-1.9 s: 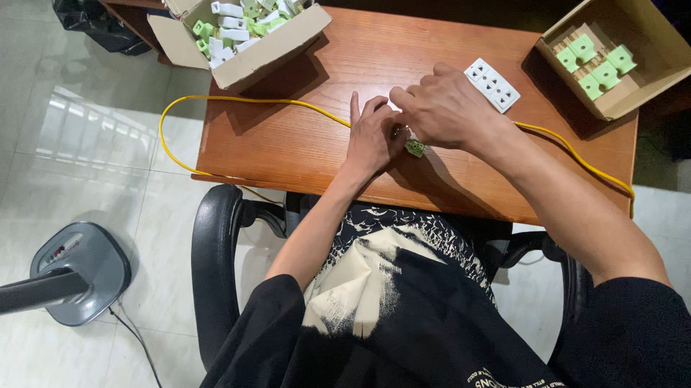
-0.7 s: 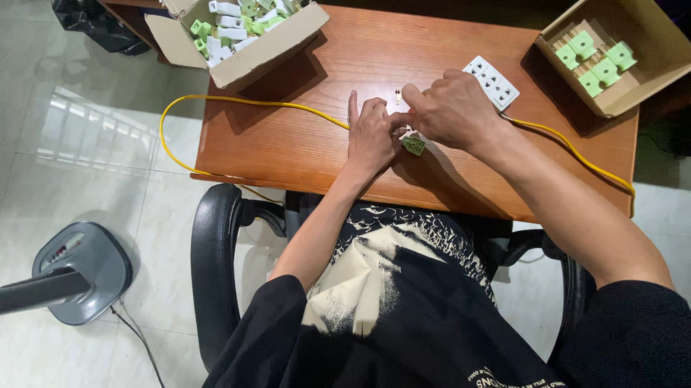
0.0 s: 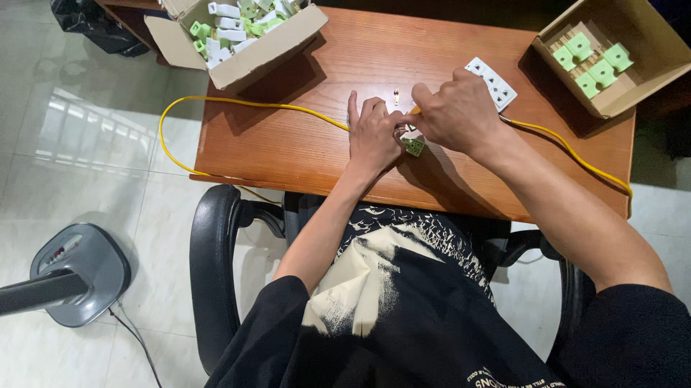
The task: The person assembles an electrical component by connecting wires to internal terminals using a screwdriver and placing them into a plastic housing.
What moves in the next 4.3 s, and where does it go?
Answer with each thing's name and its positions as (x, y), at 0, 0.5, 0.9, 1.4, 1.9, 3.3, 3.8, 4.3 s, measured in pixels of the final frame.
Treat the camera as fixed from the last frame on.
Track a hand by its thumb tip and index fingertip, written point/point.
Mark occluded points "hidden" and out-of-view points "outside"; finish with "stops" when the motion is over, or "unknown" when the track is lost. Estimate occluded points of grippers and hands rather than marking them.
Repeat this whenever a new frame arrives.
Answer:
yellow and orange screwdriver: (416, 110) (460, 82) (448, 100) (443, 94) stops
brass plug pin: hidden (395, 116) (399, 137) (398, 143) (394, 151) (388, 153) hidden hidden
left hand: (414, 130)/(401, 121) (401, 141)/(400, 116) (390, 142)/(387, 132) (396, 135)/(392, 130) (401, 140)/(399, 133) (393, 135)/(395, 131) (405, 137)/(405, 129) (406, 137)/(404, 134)
right hand: (395, 119)/(435, 106) (452, 86)/(469, 79) (445, 116)/(453, 111) (414, 134)/(409, 133) (408, 137)/(404, 133) (402, 134)/(399, 129) (406, 126)/(423, 120) (404, 130)/(422, 119)

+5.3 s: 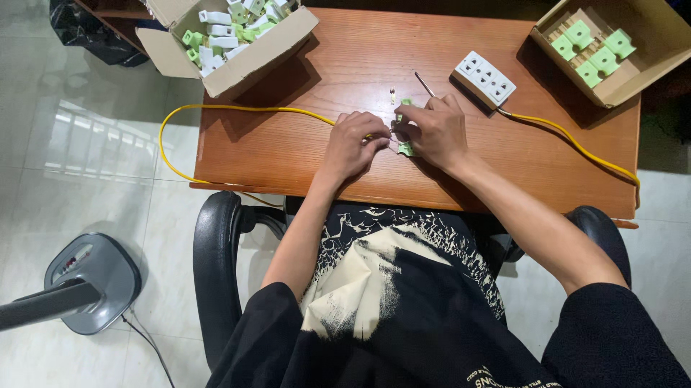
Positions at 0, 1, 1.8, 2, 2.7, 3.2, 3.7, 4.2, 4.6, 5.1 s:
green plastic plug housing half: (404, 108) hidden (418, 96) stops
brass plug pin: (392, 96) hidden (408, 114) (407, 128) (405, 130) (403, 129) (398, 129) (399, 131) (391, 122) (392, 126)
left hand: (390, 142)/(390, 137) (387, 134)/(385, 132) (383, 126)/(384, 122) (391, 126)/(393, 123) (394, 134)/(405, 131) (397, 134)/(402, 133) (394, 128)/(395, 124) (394, 129)/(395, 127) (392, 114)/(390, 110) (380, 130)/(386, 125)
right hand: (400, 124)/(397, 117) (394, 98)/(389, 80) (409, 102)/(403, 98) (413, 130)/(407, 108) (409, 132)/(406, 123) (405, 125)/(405, 122) (402, 129)/(399, 124) (410, 133)/(403, 130) (396, 135)/(398, 134) (392, 135)/(396, 138)

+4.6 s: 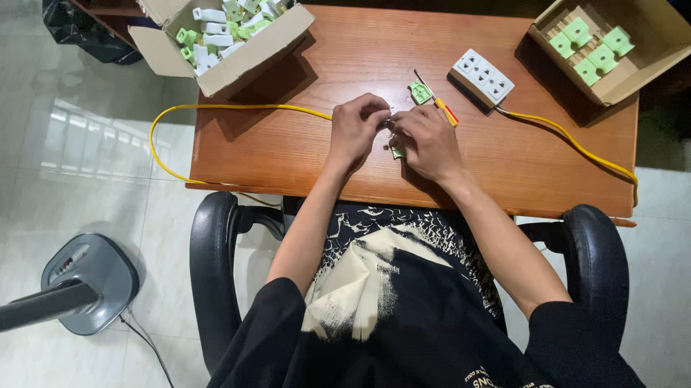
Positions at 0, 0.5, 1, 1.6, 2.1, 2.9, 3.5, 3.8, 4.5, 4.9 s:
yellow and orange screwdriver: (436, 99) (436, 99) (436, 99) (436, 99) (436, 99) (445, 106) (444, 85) (427, 93) (406, 103) (399, 113)
left hand: (391, 112)/(389, 108) (379, 129)/(385, 123) (379, 126)/(387, 127) (392, 129)/(390, 121) (395, 129)/(391, 125) stops
right hand: (395, 133)/(397, 132) (391, 133)/(395, 136) (402, 127)/(402, 126) (402, 129)/(405, 126) (404, 127)/(404, 123) (443, 120)/(448, 102) (449, 79)/(454, 80) (418, 101)/(422, 102) (400, 112)/(414, 111) (395, 109)/(419, 105)

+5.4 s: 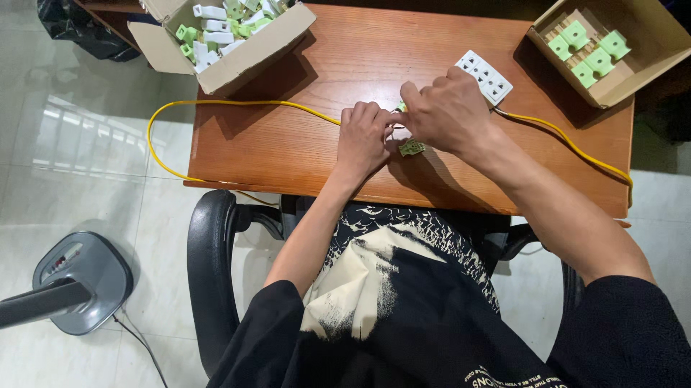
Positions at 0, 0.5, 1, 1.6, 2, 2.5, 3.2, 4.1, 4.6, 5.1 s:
right hand: (382, 117)/(425, 109) (390, 124)/(427, 108) (393, 119)/(408, 96) (394, 120)/(417, 104) (412, 108)/(415, 105) (398, 117)/(418, 100) (400, 119)/(406, 102) (397, 120)/(410, 108) (395, 114)/(418, 105) (389, 124)/(412, 110)

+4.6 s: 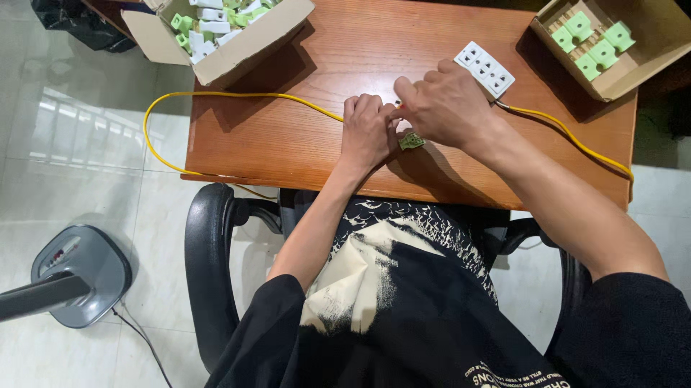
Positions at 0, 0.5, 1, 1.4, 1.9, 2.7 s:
yellow and orange screwdriver: (399, 106) (395, 109) (396, 107) (400, 104) (439, 85) (432, 88)
left hand: (392, 118)/(389, 118) (391, 124)/(390, 116) (391, 121)/(388, 120) (388, 122)/(389, 118) (396, 129)/(390, 115) (384, 130)/(386, 122)
right hand: (394, 107)/(416, 97) (387, 117)/(411, 103) (391, 109)/(410, 100) (389, 106)/(417, 101) (416, 95)/(443, 89) (417, 119)/(424, 110)

